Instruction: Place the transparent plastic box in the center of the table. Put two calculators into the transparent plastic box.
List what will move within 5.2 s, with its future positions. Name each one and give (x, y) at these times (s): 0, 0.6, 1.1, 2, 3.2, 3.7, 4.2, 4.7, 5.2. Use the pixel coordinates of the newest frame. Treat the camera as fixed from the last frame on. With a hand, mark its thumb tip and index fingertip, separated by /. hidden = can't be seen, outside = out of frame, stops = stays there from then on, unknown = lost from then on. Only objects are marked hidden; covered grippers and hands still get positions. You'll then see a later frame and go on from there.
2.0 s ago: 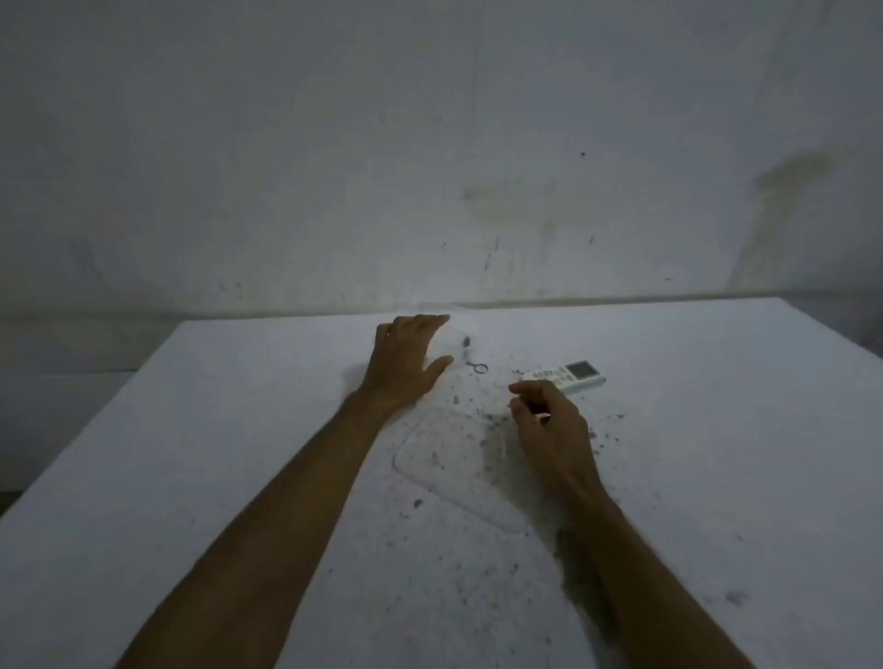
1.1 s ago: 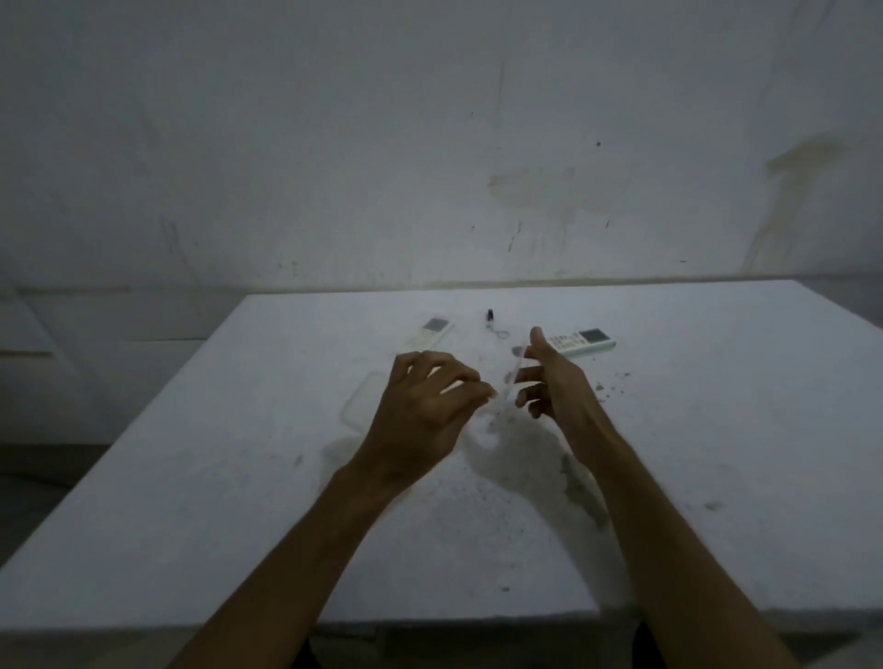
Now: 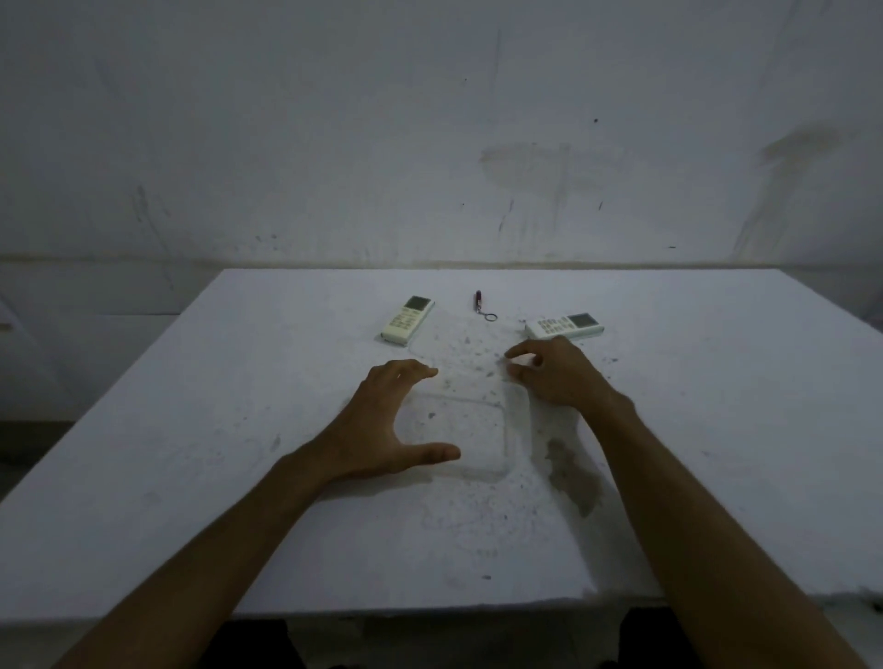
transparent plastic box: (462, 425) (460, 407) (460, 407) (456, 410) (466, 420) stops
cream calculator-like remote: (407, 320) (408, 314) (425, 302) (455, 415) (468, 419) stops
white calculator-like remote: (564, 327) (564, 327) (564, 327) (564, 327) (569, 324) (570, 312) (513, 345) (453, 347) (485, 356)
left hand: (453, 449)/(437, 367) (418, 309)/(385, 306) (423, 320)/(411, 297) (453, 443)/(428, 355) (564, 336)/(551, 302) (570, 333)/(557, 302) (488, 303)/(488, 297) (452, 331)/(450, 323) (454, 345)/(433, 309)
right hand: (509, 364)/(507, 355) (537, 332)/(525, 342) (519, 316)/(518, 312) (458, 417)/(450, 389) (599, 345)/(581, 340) (612, 304)/(612, 309) (526, 306)/(514, 288) (476, 338)/(488, 323) (487, 369)/(486, 334)

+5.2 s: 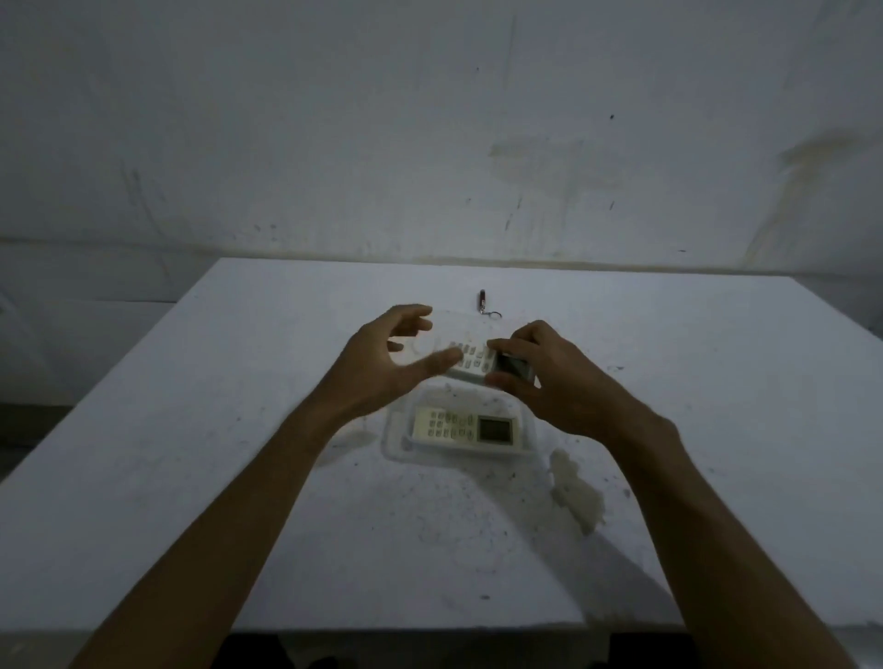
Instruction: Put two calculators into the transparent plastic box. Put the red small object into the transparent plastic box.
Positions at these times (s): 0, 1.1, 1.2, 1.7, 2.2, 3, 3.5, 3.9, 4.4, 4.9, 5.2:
white calculator-like remote: (488, 363) (480, 394) stops
small red keychain: (481, 301) (481, 301) (481, 301) (481, 301) (499, 295) (528, 285) (521, 316) (546, 389) (525, 427) (533, 425) (533, 425)
left hand: (457, 354)/(436, 313) (462, 452)/(441, 360) (461, 452)/(440, 360) (474, 333)/(461, 320) (487, 296)/(469, 303) (527, 284)/(518, 297) (509, 325)/(519, 331) (524, 383)/(527, 377) (515, 444)/(493, 370) (501, 376)/(496, 345) (516, 355)/(500, 314)
right hand: (490, 377)/(490, 340) (519, 404)/(515, 385) (526, 415)/(510, 392) (540, 334)/(533, 339) (554, 336)/(546, 338) (558, 330)/(551, 325) (565, 327)/(546, 317) (551, 360)/(539, 352) (513, 401)/(517, 390) (545, 354)/(536, 351) (554, 358)/(545, 353)

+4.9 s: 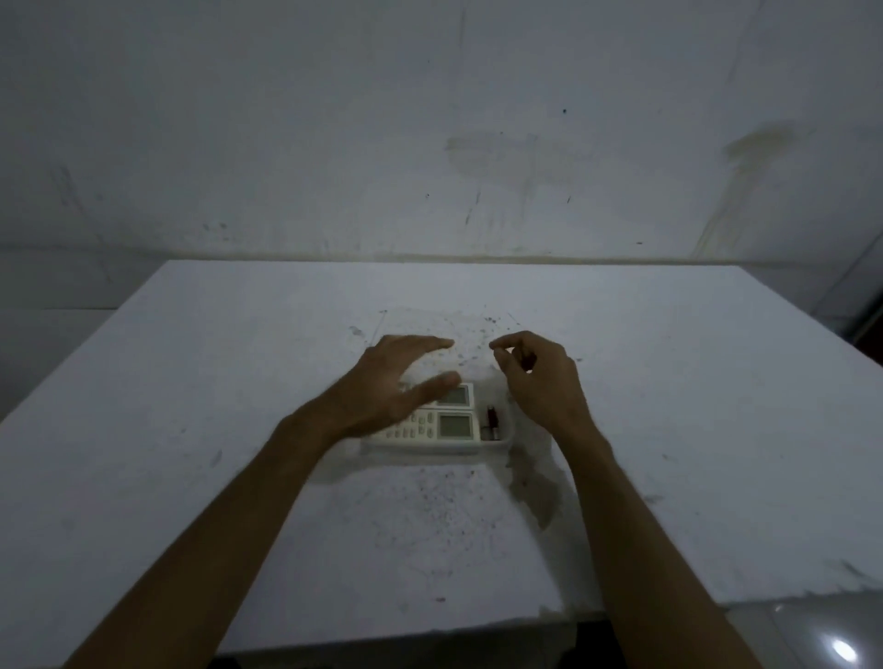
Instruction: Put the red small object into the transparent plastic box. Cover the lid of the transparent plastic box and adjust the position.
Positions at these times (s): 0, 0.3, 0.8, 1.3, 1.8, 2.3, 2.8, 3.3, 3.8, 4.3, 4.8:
transparent plastic lid: (432, 332) (432, 332) (432, 330) (473, 347) (449, 381) (435, 404) (446, 398) (451, 400) (449, 397) (446, 398) (439, 397)
left hand: (452, 374)/(451, 342) (474, 351)/(459, 311) (482, 351)/(463, 307) (522, 394)/(510, 298) (408, 350)/(379, 316) (373, 381)/(357, 376) (495, 433)/(481, 360) (497, 436)/(478, 357) (497, 437)/(478, 358) (492, 443)/(468, 356) (491, 436)/(463, 362)
right hand: (501, 350)/(493, 347) (511, 353)/(502, 349) (536, 343)/(528, 338) (554, 308)/(513, 324) (528, 365)/(523, 351) (500, 367)/(504, 357) (498, 377)/(503, 364) (500, 366)/(495, 372) (510, 402)/(507, 391) (509, 421)/(508, 398) (497, 374)/(489, 359)

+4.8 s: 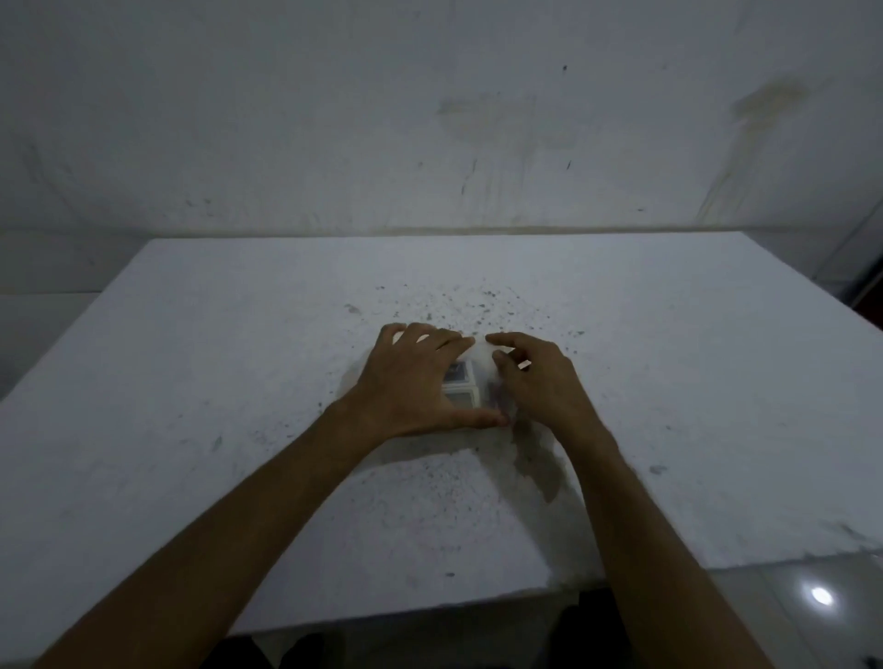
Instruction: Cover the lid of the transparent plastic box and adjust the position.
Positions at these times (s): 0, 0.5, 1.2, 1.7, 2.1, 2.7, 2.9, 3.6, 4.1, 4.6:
transparent plastic box: (441, 388) (444, 393) (457, 383) (461, 381) (461, 383) (467, 384) (460, 386) (453, 312) (425, 238) (426, 235)
transparent plastic lid: (441, 375) (444, 381) (456, 372) (461, 370) (461, 372) (467, 373) (460, 375) (452, 301) (423, 228) (426, 226)
cream calculator-like remote: (450, 396) (450, 396) (448, 396) (451, 400) (450, 400) (454, 396) (452, 395) (441, 311) (414, 240) (420, 240)
white calculator-like remote: (451, 372) (451, 372) (447, 369) (448, 373) (449, 373) (455, 367) (451, 366) (443, 290) (417, 224) (422, 224)
small red keychain: (495, 397) (495, 397) (511, 386) (514, 384) (513, 385) (515, 389) hidden hidden hidden (459, 236)
left hand: (496, 414)/(465, 338) (454, 407)/(415, 336) (459, 398)/(421, 327) (456, 402)/(419, 327) (452, 405)/(428, 325) (471, 392)/(455, 331) (452, 352)/(432, 318) (361, 279)/(359, 290) (377, 277)/(358, 254) (381, 284)/(369, 275)
right hand: (500, 350)/(491, 335) (506, 353)/(498, 335) (526, 343)/(517, 329) (517, 337)/(513, 334) (521, 338)/(515, 328) (534, 335)/(529, 326) (510, 376)/(534, 350) (448, 335)/(469, 326) (426, 259)/(435, 251) (447, 264)/(452, 255)

